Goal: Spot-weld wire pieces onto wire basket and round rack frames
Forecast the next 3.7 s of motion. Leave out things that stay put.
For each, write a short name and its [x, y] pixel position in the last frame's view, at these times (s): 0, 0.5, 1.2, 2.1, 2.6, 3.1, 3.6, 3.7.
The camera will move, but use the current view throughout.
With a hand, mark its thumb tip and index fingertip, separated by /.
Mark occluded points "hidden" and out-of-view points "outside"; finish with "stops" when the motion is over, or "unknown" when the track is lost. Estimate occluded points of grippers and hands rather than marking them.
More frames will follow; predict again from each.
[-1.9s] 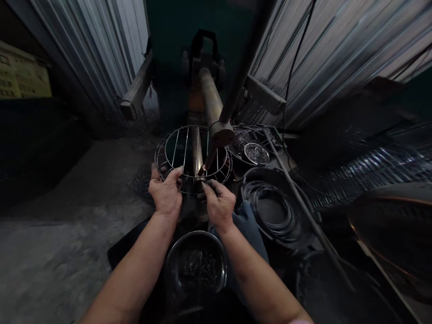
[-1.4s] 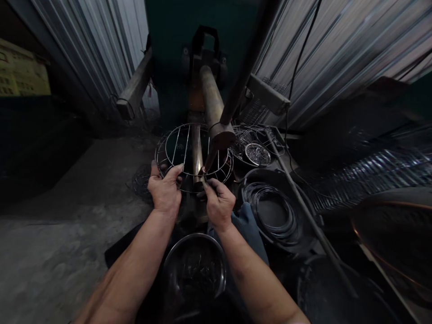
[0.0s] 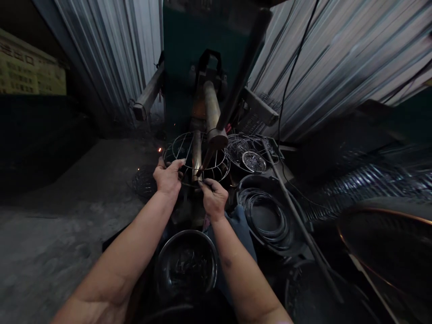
round wire basket frame: [196, 159] [197, 159] [199, 160] [201, 184] [199, 182] [195, 183] stops
left hand: [185, 159]/[172, 159] [185, 159]/[171, 157] [188, 157]/[172, 150] [198, 190]/[187, 171] [195, 192]/[187, 169] [193, 194]/[183, 177] stops
right hand: [200, 181]/[200, 180] [200, 181]/[200, 179] [201, 179]/[199, 179] [219, 205]/[223, 201] [232, 200]/[232, 196] [221, 194]/[219, 192] [220, 188]/[218, 186] [215, 188]/[212, 187]

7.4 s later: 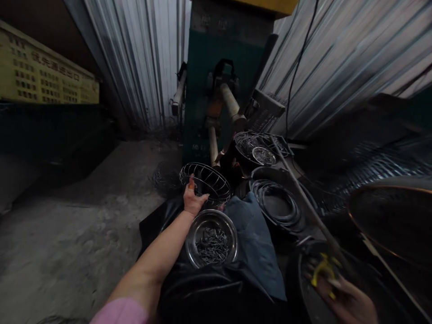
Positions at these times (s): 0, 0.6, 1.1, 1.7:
yellow-handled cutting pliers: [324, 273] [245, 215] [244, 212] [241, 211]
left hand: [207, 194]/[192, 174] [211, 197]/[204, 176] [209, 198]/[211, 180] [211, 196]/[202, 174]
right hand: [323, 272]/[317, 265] [241, 217]/[240, 215] [240, 223]/[243, 222] [234, 221]/[231, 214]

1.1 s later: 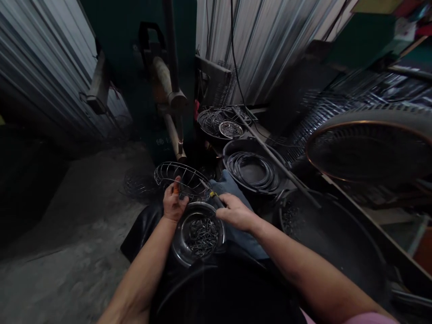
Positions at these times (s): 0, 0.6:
left hand: [185, 196]/[180, 177] [186, 193]/[167, 175]
right hand: [217, 213]/[219, 212] [206, 218]/[204, 210]

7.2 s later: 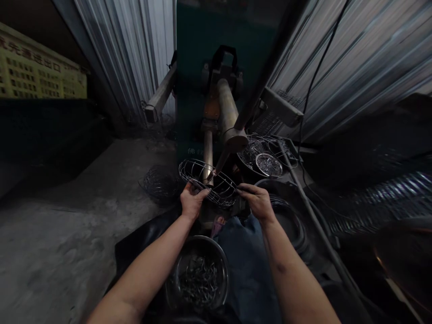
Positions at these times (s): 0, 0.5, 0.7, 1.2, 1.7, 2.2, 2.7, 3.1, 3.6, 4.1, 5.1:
left hand: [209, 189]/[200, 180] [212, 194]/[199, 185] [211, 195]/[197, 184] [208, 195]/[196, 187] [207, 190]/[198, 187] stops
right hand: [236, 191]/[236, 188] [237, 196]/[235, 194] [220, 191]/[217, 199] [214, 189]/[210, 192] [209, 187]/[208, 189] [210, 184]/[210, 186] [222, 187]/[221, 198] [217, 188]/[214, 190] [212, 190]/[212, 187] [209, 185]/[209, 181] [234, 184]/[233, 184]

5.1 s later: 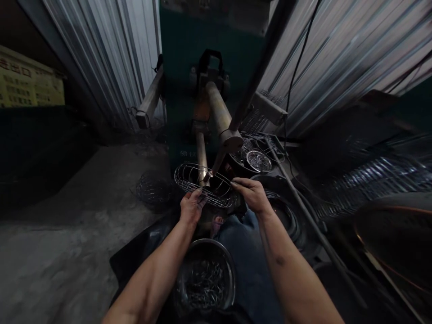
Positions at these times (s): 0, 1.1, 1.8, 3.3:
left hand: [201, 190]/[197, 191] [199, 191]/[196, 193] [199, 190]/[200, 195] [209, 201]/[193, 183]
right hand: [231, 184]/[229, 183] [228, 186]/[228, 186] [223, 177]/[223, 179] [232, 195]/[230, 190]

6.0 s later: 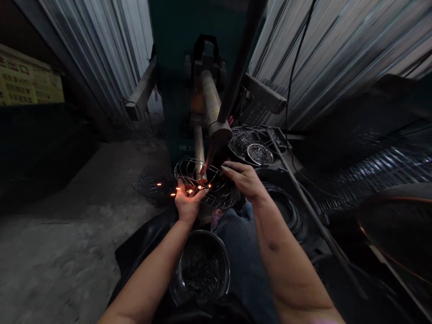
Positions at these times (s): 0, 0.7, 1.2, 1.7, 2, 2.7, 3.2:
left hand: [207, 190]/[193, 182] [201, 185]/[191, 183] [198, 187]/[190, 189] [198, 187]/[192, 190] [193, 186]/[191, 188] [193, 185]/[193, 188] [192, 190]/[196, 192]
right hand: [223, 171]/[220, 172] [218, 173]/[217, 171] [224, 176]/[222, 172] [231, 184]/[230, 178] [218, 172]/[217, 169] [222, 173]/[222, 168] [234, 186]/[233, 178]

